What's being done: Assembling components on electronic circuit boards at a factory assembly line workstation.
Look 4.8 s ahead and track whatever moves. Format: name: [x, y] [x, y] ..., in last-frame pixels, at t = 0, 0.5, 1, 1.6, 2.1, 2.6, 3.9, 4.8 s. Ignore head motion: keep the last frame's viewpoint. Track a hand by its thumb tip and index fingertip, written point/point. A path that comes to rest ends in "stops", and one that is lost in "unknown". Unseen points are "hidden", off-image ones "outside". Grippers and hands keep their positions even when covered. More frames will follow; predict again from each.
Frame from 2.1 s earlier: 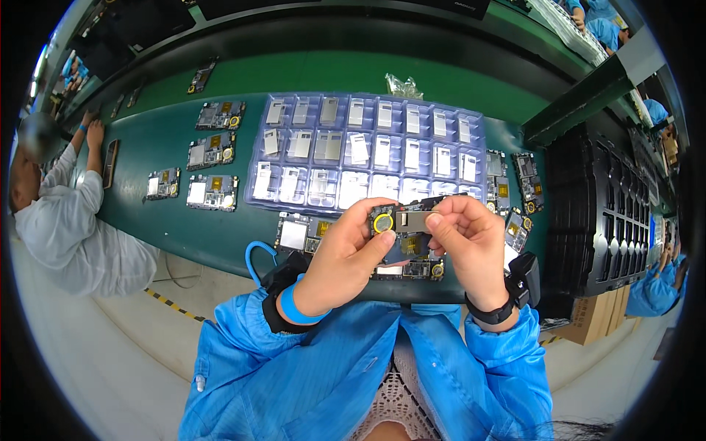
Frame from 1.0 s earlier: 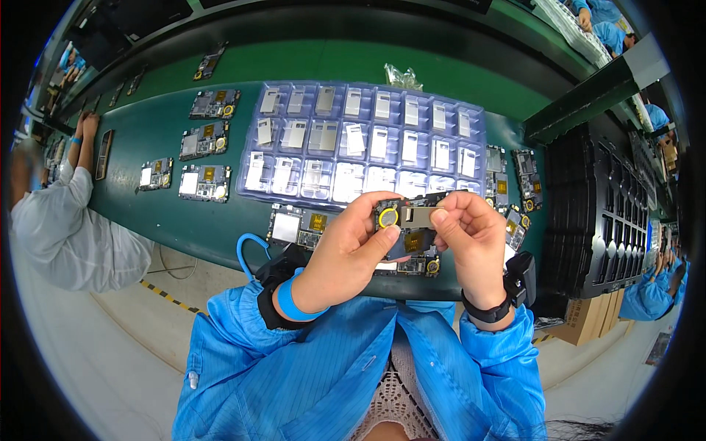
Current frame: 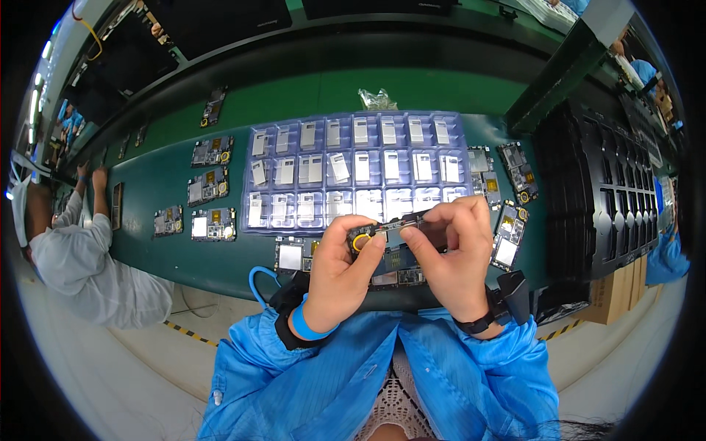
circuit board with yellow ring: [397, 232] [400, 241] [410, 229] [606, 223] [610, 226] [605, 222] stops
circuit board with yellow ring: [213, 107] [213, 107] [213, 107] [213, 107] [213, 107] [218, 60] [260, 213] [392, 233]
small metal shield cover: [397, 233] [399, 243] [417, 234] [612, 214] hidden hidden hidden hidden
small metal shield cover: hidden hidden hidden hidden hidden hidden [356, 102] [390, 233]
left hand: [381, 239]/[374, 224] [383, 247]/[376, 231] [397, 239]/[392, 224] [212, 120]/[217, 118] [218, 115]/[218, 115] [252, 103]/[232, 105] [233, 239]/[228, 209] [377, 254]/[373, 212]
right hand: [413, 231]/[431, 214] [411, 238]/[425, 226] [429, 240]/[444, 221] [618, 234]/[622, 230] [618, 246]/[621, 236] [634, 221]/[643, 206] [364, 109]/[361, 101] [406, 231]/[409, 225]

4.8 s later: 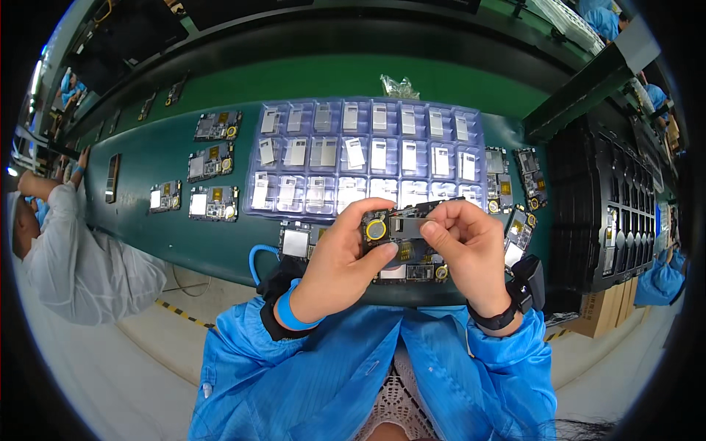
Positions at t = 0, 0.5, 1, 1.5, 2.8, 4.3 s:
circuit board with yellow ring: [406, 226] [407, 227] [412, 225] [414, 226] [606, 199] [622, 240]
circuit board with yellow ring: [176, 90] [176, 90] [176, 90] [176, 90] [176, 90] [223, 65]
right hand: [425, 227]/[429, 220] [426, 225]/[428, 220] [426, 224]/[433, 219] [426, 231]/[445, 215] [620, 214]/[625, 211] unknown

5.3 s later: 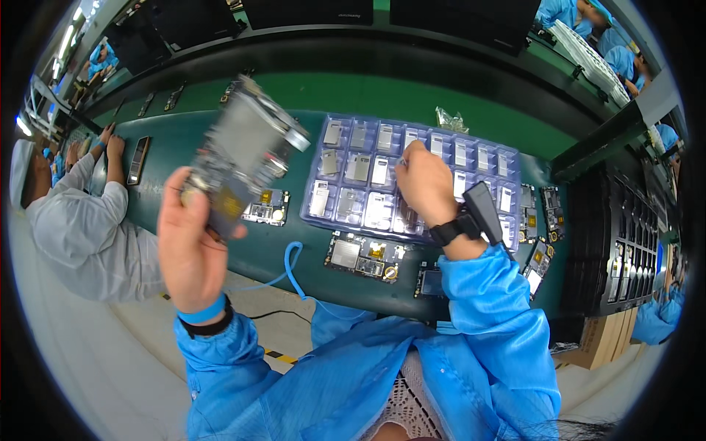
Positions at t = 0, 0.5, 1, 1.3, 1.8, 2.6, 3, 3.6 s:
circuit board with yellow ring: [243, 154] [428, 230] [452, 239] [454, 239] [455, 239] [459, 233] [459, 240] [460, 241]
small metal shield cover: hidden [466, 229] [451, 236] [452, 235] [452, 236] [455, 237] stops
left hand: [193, 195]/[195, 166] [404, 239]/[401, 213] [436, 253]/[437, 223] [439, 254]/[439, 223] [441, 255]/[441, 224] [442, 242]/[439, 225] [442, 250]/[443, 225] [443, 250]/[445, 226]
right hand: [404, 166]/[412, 159] [476, 232]/[467, 213] [465, 235]/[468, 229] [465, 234]/[468, 228] [465, 233]/[468, 229] [472, 235]/[474, 232] stops

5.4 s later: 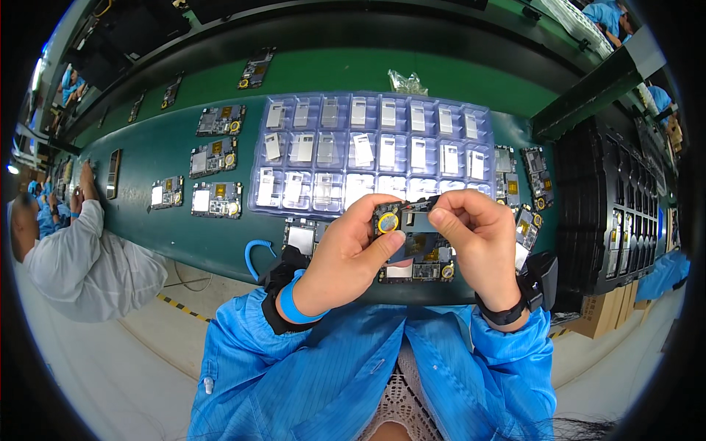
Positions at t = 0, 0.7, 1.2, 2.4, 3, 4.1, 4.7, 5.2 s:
circuit board with yellow ring: [415, 224] [415, 225] [410, 220] [435, 211] [631, 242] [638, 241] stops
circuit board with yellow ring: [256, 68] [256, 68] [256, 68] [256, 68] [256, 68] [309, 1] [131, 191] [157, 191]
small metal shield cover: [418, 222] [419, 221] [415, 222] [453, 211] hidden hidden hidden hidden
right hand: [434, 215]/[437, 213] [435, 215]/[439, 213] [432, 221]/[445, 217] [473, 214]/[485, 198] [643, 247]/[645, 251] [665, 219]/[668, 205] [286, 145]/[295, 136] [279, 139]/[290, 135]

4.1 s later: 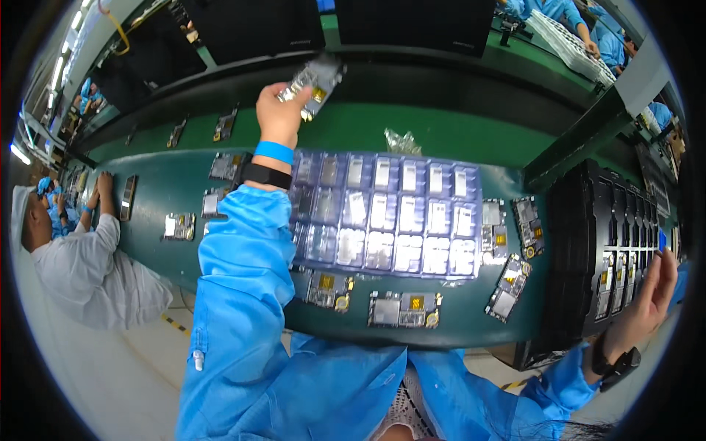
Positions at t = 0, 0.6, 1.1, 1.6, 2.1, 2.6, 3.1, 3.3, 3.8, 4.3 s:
circuit board with yellow ring: [312, 85] [157, 224] [180, 229] [273, 255] [378, 278] [385, 281] [389, 282] stops
small metal shield cover: hidden hidden hidden [375, 171] [391, 271] [391, 278] stops
left hand: [307, 91]/[290, 87] [140, 247]/[143, 227] [166, 255]/[170, 227] [256, 260]/[259, 236] [369, 286]/[374, 265] [374, 294]/[381, 270] [376, 290]/[382, 271] [378, 291]/[381, 273] [378, 294]/[382, 275] [382, 287]/[380, 277]
right hand: [655, 264]/[660, 249] [296, 195]/[305, 187] [291, 188]/[301, 185] [379, 179]/[376, 175] [406, 277]/[409, 265] [406, 278]/[407, 271] [407, 277]/[411, 269] [408, 278]/[413, 272] [410, 280]/[413, 274] [407, 281]/[416, 277]

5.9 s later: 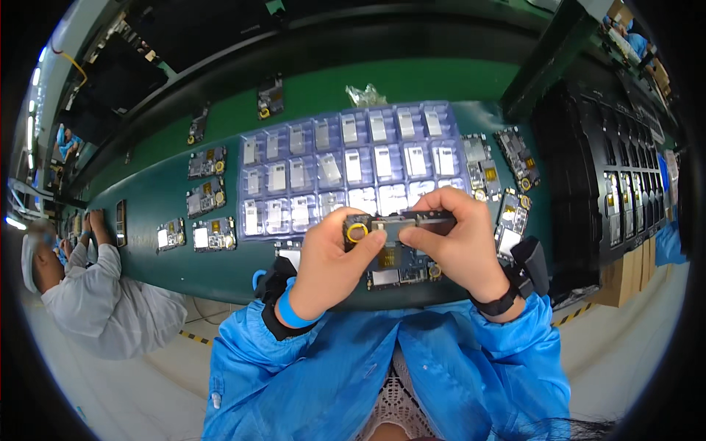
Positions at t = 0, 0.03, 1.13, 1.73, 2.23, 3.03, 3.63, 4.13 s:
circuit board with yellow ring: [397, 232] [403, 229] [647, 204] [645, 204] [642, 200] [646, 209] stops
circuit board with yellow ring: [270, 96] [270, 96] [285, 88] [243, 60] [168, 61] [184, 142] [116, 233] [162, 234]
left hand: [383, 234]/[374, 228] [385, 234]/[376, 227] [289, 102]/[265, 102] [236, 67]/[232, 71] [160, 91]/[169, 79] [165, 203]/[172, 184] [117, 279]/[115, 253] [144, 273]/[141, 250]
right hand: [412, 233]/[420, 214] [415, 232]/[424, 214] [654, 208]/[653, 207] [656, 209]/[655, 206] [653, 207]/[651, 201] [541, 206]/[548, 186] [428, 212]/[440, 206] [285, 182]/[303, 167]

